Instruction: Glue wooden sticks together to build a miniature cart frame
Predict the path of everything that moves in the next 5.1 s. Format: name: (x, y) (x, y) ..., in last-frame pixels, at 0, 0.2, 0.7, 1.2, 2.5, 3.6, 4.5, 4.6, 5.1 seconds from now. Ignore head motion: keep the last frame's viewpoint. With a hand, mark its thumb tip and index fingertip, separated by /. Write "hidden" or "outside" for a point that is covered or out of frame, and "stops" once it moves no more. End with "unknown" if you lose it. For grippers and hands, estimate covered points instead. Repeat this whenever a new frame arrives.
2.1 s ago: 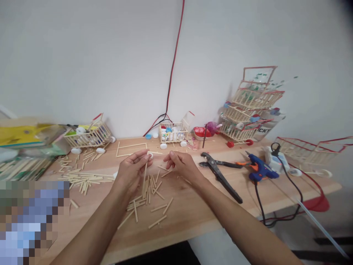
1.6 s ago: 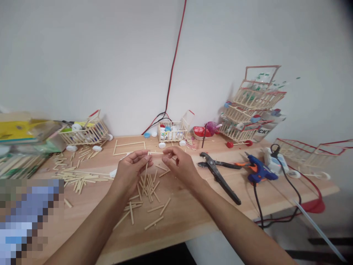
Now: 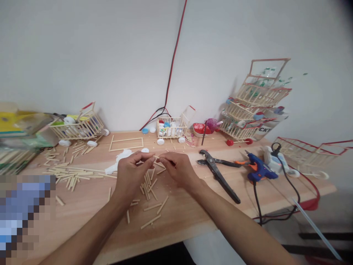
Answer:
left hand: (156, 158)/(157, 156) (156, 158)/(157, 156) (155, 158)/(156, 156) (157, 157)/(153, 147) (157, 158)/(155, 150) (154, 160)/(158, 155) stops

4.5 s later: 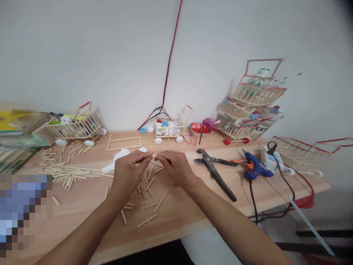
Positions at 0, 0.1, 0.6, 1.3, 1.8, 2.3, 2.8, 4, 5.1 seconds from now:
L-shaped glued wooden stick piece: (153, 158) (153, 158) (153, 159) (138, 163) (135, 163) (139, 158) (146, 158) (145, 164) (146, 166)
long wooden stick: hidden hidden hidden (175, 160) (169, 154) (171, 154) (165, 160) (167, 162) (167, 165)
left hand: (151, 157)/(154, 153) (150, 157)/(154, 153) (149, 158)/(155, 155) (145, 152)/(142, 144) (141, 149)/(139, 144) (138, 150)/(137, 143) (143, 152)/(142, 142) (148, 149)/(147, 151) (151, 152)/(150, 150)
right hand: (159, 157)/(156, 163) (159, 158)/(156, 163) (159, 158)/(155, 163) (175, 151)/(173, 155) (173, 159)/(173, 157) (165, 147)/(163, 146) (162, 149)/(162, 157) (162, 153)/(162, 159) (161, 155)/(161, 159)

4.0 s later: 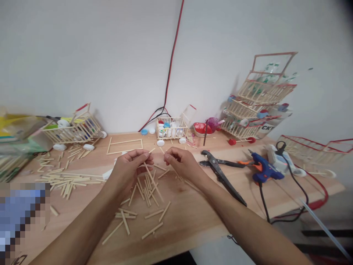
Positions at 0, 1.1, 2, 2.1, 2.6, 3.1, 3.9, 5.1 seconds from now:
blue hot glue gun: (265, 169) (265, 169) (265, 169) (265, 169) (265, 169) (268, 167) (278, 165) (185, 147)
right hand: (166, 156)/(166, 163) (165, 158)/(164, 163) (167, 163)/(170, 162) (168, 162)/(170, 162) (235, 163)/(231, 168) (266, 170)/(271, 192) (275, 178)/(276, 180) (185, 153)/(179, 159)

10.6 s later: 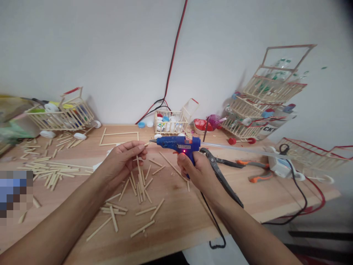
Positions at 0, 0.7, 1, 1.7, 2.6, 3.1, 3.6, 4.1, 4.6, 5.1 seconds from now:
long wooden stick: (172, 166) (172, 166) (172, 166) (172, 166) (172, 166) (172, 166) (172, 166) (174, 160) (175, 153) (172, 151)
blue hot glue gun: (180, 146) (181, 145) (198, 144) (244, 141) (266, 170) (265, 171) (263, 171) stops

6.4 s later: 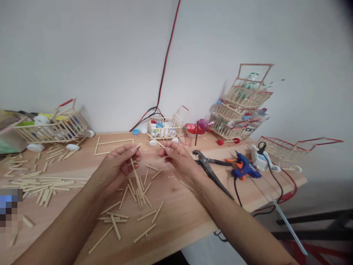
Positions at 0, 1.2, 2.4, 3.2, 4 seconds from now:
long wooden stick: (163, 146) (156, 166) (154, 165) (151, 162) (150, 163)
right hand: (165, 148)/(162, 145) (151, 162)/(152, 168) (151, 163)/(153, 168) (152, 165)/(150, 165) (150, 166)/(149, 168)

